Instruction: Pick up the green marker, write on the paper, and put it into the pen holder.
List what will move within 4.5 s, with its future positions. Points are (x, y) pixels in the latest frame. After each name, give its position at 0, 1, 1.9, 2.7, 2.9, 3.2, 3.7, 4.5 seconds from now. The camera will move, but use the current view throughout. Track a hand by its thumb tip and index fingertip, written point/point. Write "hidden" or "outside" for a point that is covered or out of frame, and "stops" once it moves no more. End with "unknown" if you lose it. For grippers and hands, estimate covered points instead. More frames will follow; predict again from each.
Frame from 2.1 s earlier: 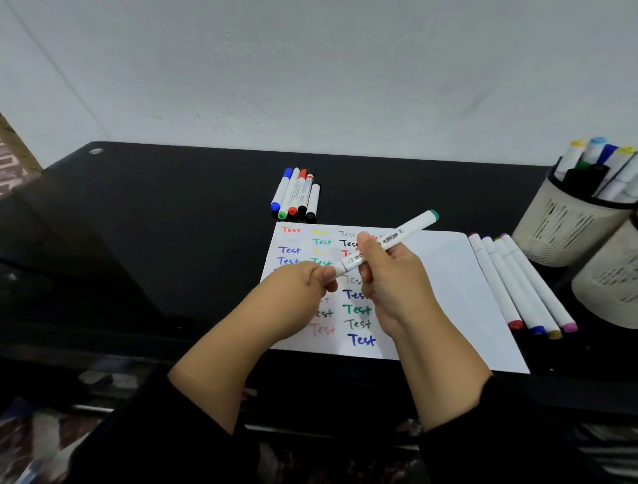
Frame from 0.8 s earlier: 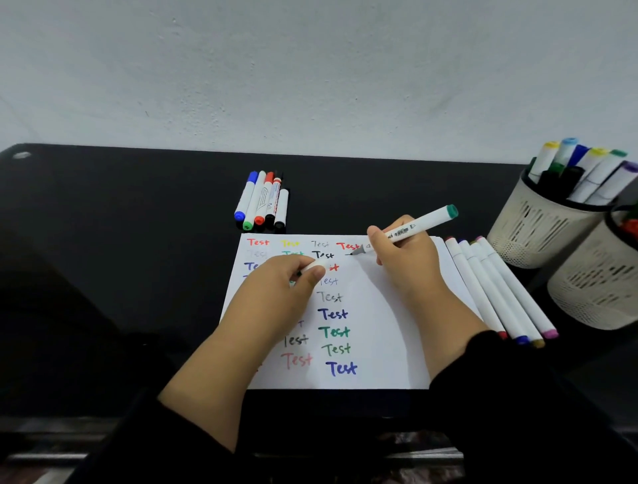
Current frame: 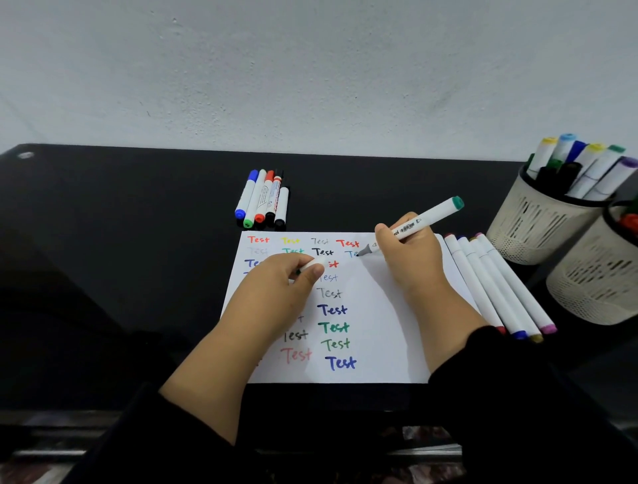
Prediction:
white marker with green ends: (413, 226) (426, 225) (366, 231) (330, 229) (319, 245) (324, 246) (595, 202) outside
white cap with green tip: (313, 263) (313, 264) (302, 263) (283, 254) (276, 265) (285, 267) (621, 197) outside
left hand: (321, 256)/(321, 268) (322, 257)/(322, 266) (311, 260)/(320, 267) (284, 250)/(282, 231) (284, 258)/(286, 250) (294, 266)/(295, 248) (408, 313)/(388, 262) (415, 313)/(386, 257)
right hand: (380, 222)/(393, 237) (393, 222)/(404, 235) (330, 223)/(344, 243) (347, 212)/(349, 225) (344, 232)/(359, 217) (330, 259)/(323, 243) (561, 197)/(564, 193) outside

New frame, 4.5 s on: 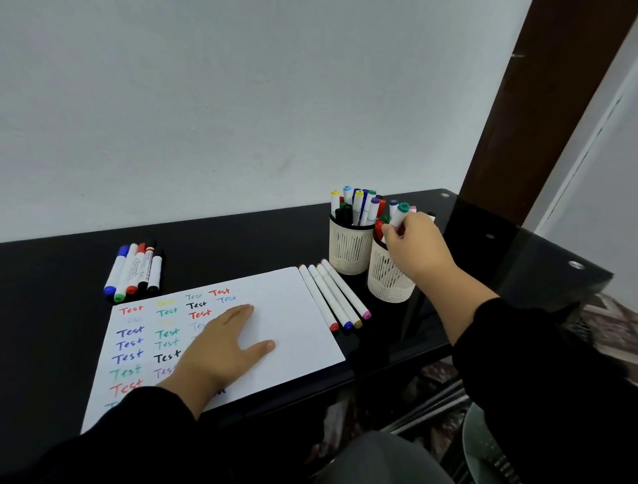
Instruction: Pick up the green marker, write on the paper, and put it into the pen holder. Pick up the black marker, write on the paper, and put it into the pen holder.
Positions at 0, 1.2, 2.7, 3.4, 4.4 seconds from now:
white marker with black ends: (155, 272) (155, 272) (162, 274) (184, 289) (210, 298)
black marker cap: (153, 291) (153, 291) (162, 290) (142, 308) (163, 329)
left hand: (272, 333)/(248, 295) (272, 335)/(250, 297) (159, 350)/(137, 311) (169, 332)/(143, 297) (181, 326)/(184, 313)
right hand: (385, 222)/(392, 235) (358, 216)/(365, 202) (172, 274)/(146, 271) (188, 291)/(191, 283) (189, 294)/(189, 310)

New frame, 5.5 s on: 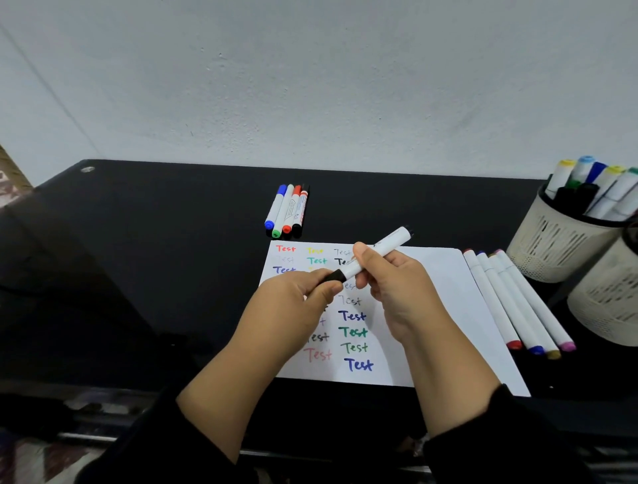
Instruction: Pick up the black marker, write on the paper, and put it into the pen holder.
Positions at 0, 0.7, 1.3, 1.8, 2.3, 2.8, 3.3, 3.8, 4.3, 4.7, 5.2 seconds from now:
white marker with black ends: (372, 254) (374, 250) (378, 259) (420, 249) (433, 252) (413, 259) (425, 258) (429, 258) (432, 258) (436, 258) (419, 253)
black marker cap: (334, 277) (338, 277) (340, 284) (320, 278) (320, 272) (326, 273) (327, 273) (329, 274) (329, 275) (332, 277) (340, 274)
left hand: (341, 274)/(348, 286) (339, 274)/(343, 297) (342, 282)/(347, 305) (321, 275)/(328, 276) (327, 265)/(325, 252) (333, 268)/(334, 253) (334, 268)/(333, 254) (337, 268)/(336, 252) (338, 269)/(337, 253) (341, 274)/(344, 259) (350, 278)/(354, 258)
right hand: (355, 243)/(354, 267) (357, 237)/(357, 262) (354, 250)/(360, 263) (404, 232)/(400, 247) (409, 237)/(417, 258) (389, 249)/(399, 265) (405, 251)/(416, 265) (408, 254)/(418, 264) (417, 256)/(430, 263) (419, 255)/(434, 263) (395, 238)/(412, 259)

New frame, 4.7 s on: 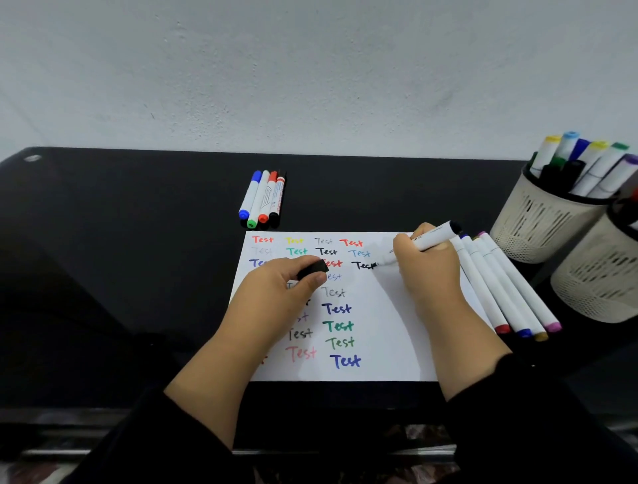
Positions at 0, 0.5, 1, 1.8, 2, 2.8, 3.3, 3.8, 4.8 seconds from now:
white marker with black ends: (422, 244) (406, 239) (375, 247) (374, 250) (360, 247) (418, 247) outside outside outside
black marker cap: (313, 268) (321, 265) (320, 266) (321, 271) (309, 266) (379, 238) outside outside outside
left hand: (322, 265)/(325, 248) (333, 269)/(336, 247) (333, 270)/(336, 253) (328, 268)/(342, 262) (321, 267)/(331, 254) (352, 292)/(335, 243) (404, 315)/(381, 261) stops
right hand: (404, 241)/(420, 249) (379, 224)/(398, 245) (343, 234)/(366, 252) (340, 240)/(360, 257) (339, 225)/(346, 248) (431, 251)/(420, 238) outside/(631, 197) outside outside

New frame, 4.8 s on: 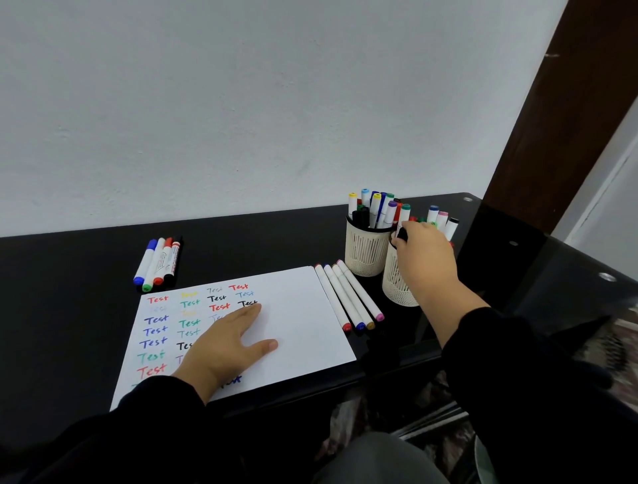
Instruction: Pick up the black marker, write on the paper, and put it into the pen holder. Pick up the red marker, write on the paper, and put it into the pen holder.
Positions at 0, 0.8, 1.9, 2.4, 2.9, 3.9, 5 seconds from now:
red-labelled 500 marker: (172, 259) (172, 259) (172, 259) (190, 263) (224, 275) (244, 299) (266, 278)
slim black marker cap: (168, 279) (168, 279) (168, 279) (187, 275) (183, 295) (205, 333) (170, 351)
left hand: (275, 334)/(258, 298) (275, 332)/(258, 298) (185, 334)/(168, 298) (184, 334)/(167, 300) (190, 323)/(168, 296) (210, 330)/(213, 336) (167, 355)/(184, 361)
right hand: (398, 232)/(403, 225) (367, 239)/(369, 237) (193, 269)/(162, 261) (195, 266)/(176, 259) (232, 266)/(233, 263) (224, 294)/(225, 307) (252, 269)/(253, 282)

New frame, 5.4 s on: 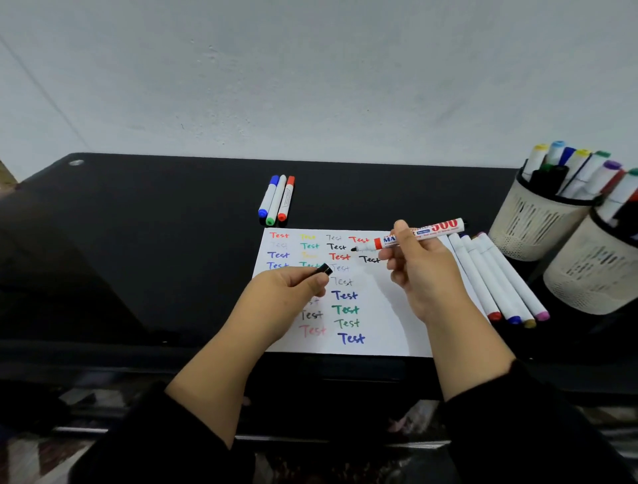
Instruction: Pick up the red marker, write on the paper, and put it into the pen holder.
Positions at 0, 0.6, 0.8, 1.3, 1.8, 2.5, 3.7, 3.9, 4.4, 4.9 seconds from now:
red-labelled 500 marker: (413, 236) (419, 241) (412, 244) (424, 242) (427, 242) (430, 241) (390, 247) (384, 247) (361, 248) (347, 267)
slim black marker cap: (323, 270) (330, 264) (332, 264) (332, 265) (334, 265) (335, 268) (333, 268) (330, 266) (313, 262) (299, 266)
left hand: (326, 267)/(332, 278) (332, 261)/(335, 258) (334, 261)/(337, 257) (333, 261)/(339, 258) (336, 262)/(340, 264) (336, 263)/(341, 264) (338, 268)/(348, 262) (333, 265)/(343, 264) (313, 258)/(326, 253) (298, 262)/(307, 249)
right hand: (397, 219)/(388, 234) (391, 233)/(394, 246) (384, 237)/(390, 249) (397, 236)/(404, 248) (401, 236)/(408, 249) (407, 236)/(415, 246) (355, 239)/(378, 255) (350, 241)/(374, 254) (368, 223)/(375, 241) (353, 269)/(347, 253)

